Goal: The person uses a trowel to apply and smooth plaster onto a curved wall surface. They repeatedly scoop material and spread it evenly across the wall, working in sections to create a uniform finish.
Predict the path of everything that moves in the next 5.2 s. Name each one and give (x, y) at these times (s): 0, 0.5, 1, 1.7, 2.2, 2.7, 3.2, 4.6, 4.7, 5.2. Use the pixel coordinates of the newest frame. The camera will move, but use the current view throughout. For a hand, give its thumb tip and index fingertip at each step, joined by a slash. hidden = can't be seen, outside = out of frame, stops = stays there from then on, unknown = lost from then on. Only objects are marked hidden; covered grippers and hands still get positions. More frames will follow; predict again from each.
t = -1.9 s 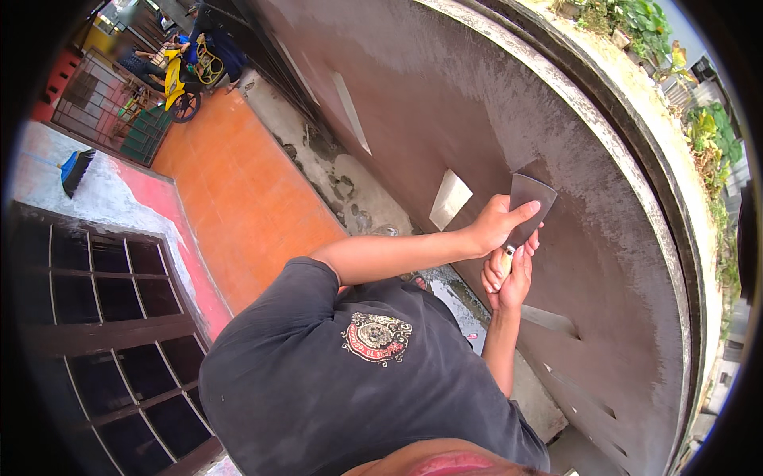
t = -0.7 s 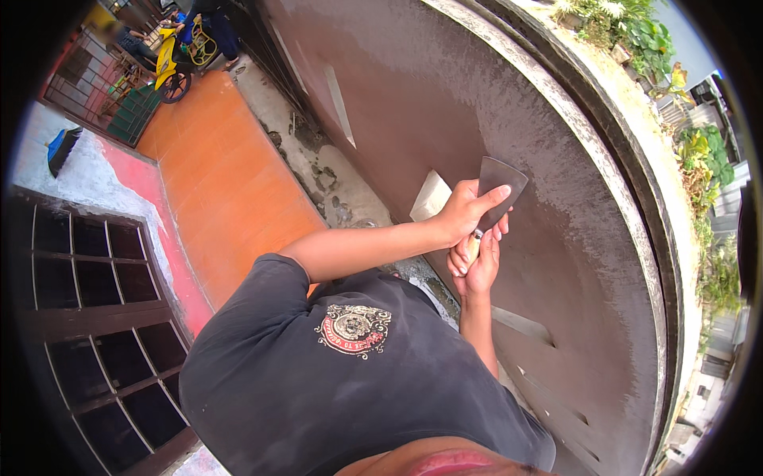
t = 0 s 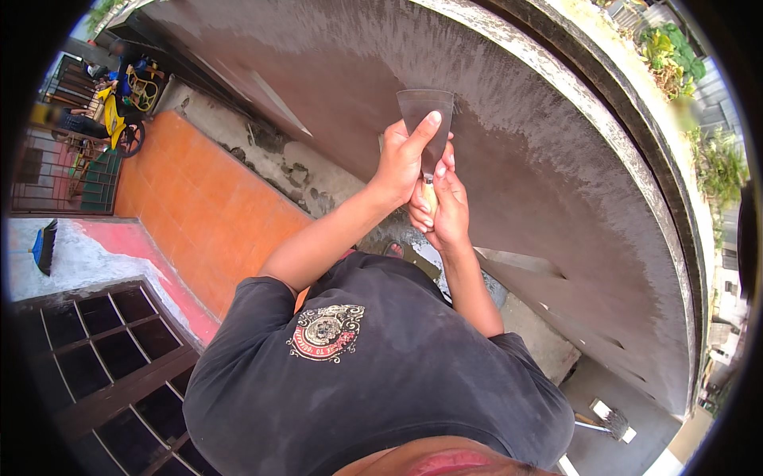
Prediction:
metal putty knife with wooden handle: (428, 148) (426, 153) (434, 148) (442, 159) (441, 163) (432, 153) (425, 144) (430, 145) (430, 160) (425, 153)
left hand: (433, 118)/(443, 139) (437, 120)/(441, 143) (446, 115)/(451, 134) (448, 127)/(457, 144) (450, 131)/(454, 146) (440, 123)/(442, 140) (432, 112)/(435, 128) (440, 108)/(441, 123) (442, 118)/(441, 135) (437, 110)/(436, 127)
right hand: (447, 170)/(423, 178) (439, 170)/(412, 172) (446, 166)/(423, 168) (454, 181)/(432, 180) (452, 185)/(430, 178) (443, 177)/(421, 175) stops

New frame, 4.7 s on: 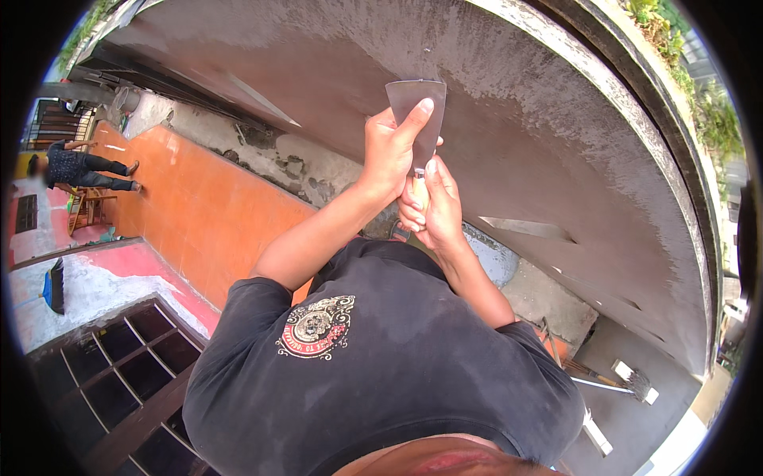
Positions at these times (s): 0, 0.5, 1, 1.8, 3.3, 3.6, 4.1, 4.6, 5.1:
metal putty knife with wooden handle: (420, 138) (413, 131) (411, 125) (414, 123) (419, 138) (421, 139) (421, 134) (420, 137) (432, 138)
left hand: (426, 93)/(428, 110) (418, 84)/(420, 102) (415, 81)/(418, 101) (422, 87)/(426, 104) (425, 92)/(426, 108) (430, 95)/(429, 112) (431, 89)/(431, 106) (429, 96)/(430, 112) (437, 97)/(440, 115)
right hand: (431, 153)/(409, 161) (431, 150)/(407, 158) (429, 148)/(405, 157) (436, 151)/(412, 156) (435, 154)/(410, 158) (436, 154)/(410, 153) (439, 153)/(414, 157) (439, 156)/(413, 159) (446, 159)/(421, 151)

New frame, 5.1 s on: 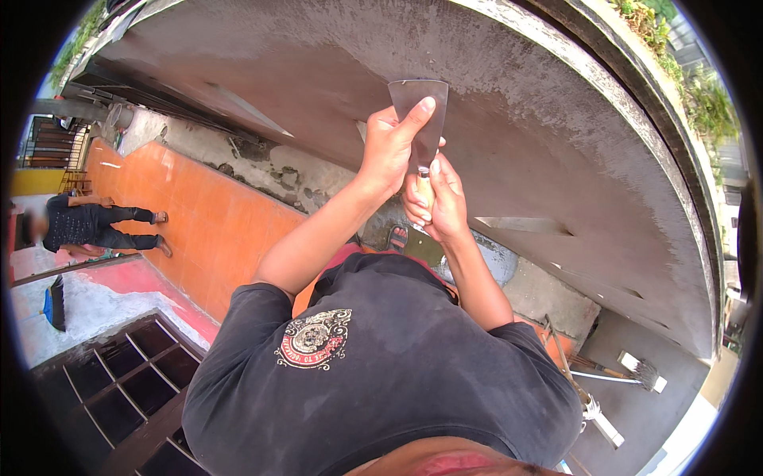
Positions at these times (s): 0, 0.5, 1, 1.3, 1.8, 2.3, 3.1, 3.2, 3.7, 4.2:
metal putty knife with wooden handle: (422, 138) (440, 106) (432, 94) (495, 150) (321, 177) (349, 186) (423, 178) (419, 165) (406, 128) (405, 119)
left hand: (424, 97)/(428, 114) (384, 161)/(400, 172) (337, 185)/(352, 192) (306, 191)/(321, 189) (307, 209)/(324, 193) (349, 239)/(364, 205) (389, 224)/(409, 189) (389, 207)/(405, 182) (384, 180)/(405, 152) (380, 177)/(402, 156)
right hand: (437, 158)/(412, 152) (451, 140)/(439, 129) (450, 135)/(435, 125) (500, 170)/(487, 163) (325, 203)/(322, 194) (340, 216)/(344, 202) (402, 192)/(409, 172) (396, 176)/(422, 158) (389, 132)/(415, 107) (393, 122)/(411, 96)

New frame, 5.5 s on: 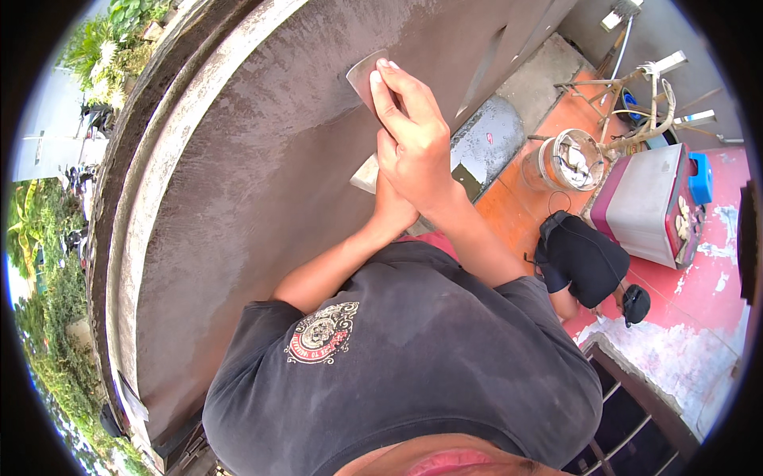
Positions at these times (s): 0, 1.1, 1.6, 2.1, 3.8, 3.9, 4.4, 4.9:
metal putty knife with wooden handle: (384, 107) (380, 115) (375, 116) (373, 108) (387, 110) (386, 106) (416, 72) (523, 86)
left hand: (434, 167)/(425, 139) (437, 164)/(431, 143) (435, 164)/(426, 138) (436, 163)/(424, 136) (440, 156)/(418, 123) (434, 160)/(416, 129) (449, 128)/(444, 124) (534, 172)/(528, 150)
right hand: (392, 127)/(371, 87) (391, 122)/(369, 81) (390, 123)/(365, 82) (385, 119)/(362, 82) (395, 121)/(374, 83) (389, 125)/(376, 89) (408, 89)/(427, 32) (517, 114)/(507, 112)

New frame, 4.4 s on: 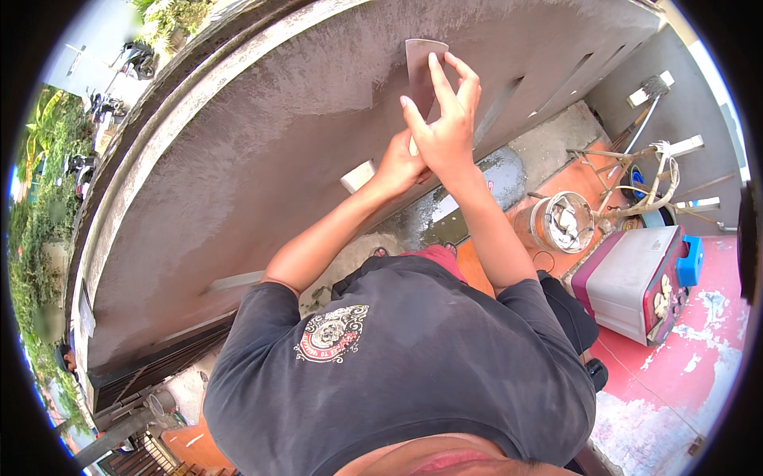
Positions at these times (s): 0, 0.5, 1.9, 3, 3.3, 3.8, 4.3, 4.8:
metal putty knife with wooden handle: (422, 95) (521, 131) (424, 220) (388, 131) (384, 130) (395, 145) (389, 140) (382, 134)
left hand: (440, 152)/(437, 147) (514, 212)/(513, 192) (415, 205)/(422, 189) (373, 107)/(381, 103) (369, 96)/(377, 97) (379, 105)/(387, 107) (376, 106)/(384, 108) (370, 106)/(381, 107)
right hand: (410, 107)/(438, 61) (509, 155)/(500, 152) (458, 222)/(430, 222) (413, 135)/(404, 145) (406, 133)/(398, 141) (411, 145)/(403, 151) stops

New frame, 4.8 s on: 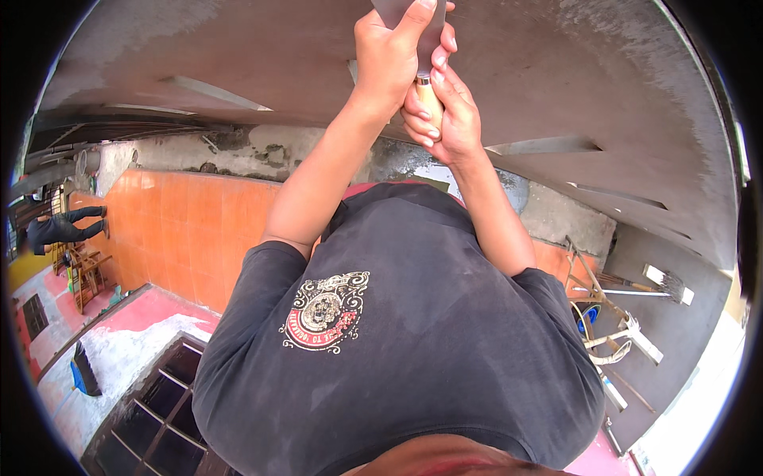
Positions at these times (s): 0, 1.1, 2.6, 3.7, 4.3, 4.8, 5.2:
metal putty knife with wooden handle: (421, 45) (419, 62) (422, 61) (437, 61) (574, 90) (401, 31) (426, 51)
left hand: (433, 8)/(445, 22) (438, 14)/(445, 27) (440, 15)/(451, 20) (464, 17)/(469, 31) (432, 97)/(452, 107) (425, 134)/(441, 138) (389, 52)/(410, 41)
right hand: (439, 76)/(420, 77) (439, 79)/(419, 77) (440, 88)/(427, 85) (456, 84)/(444, 78) (582, 125)/(562, 98) (431, 57)/(415, 36) (438, 93)/(427, 69)

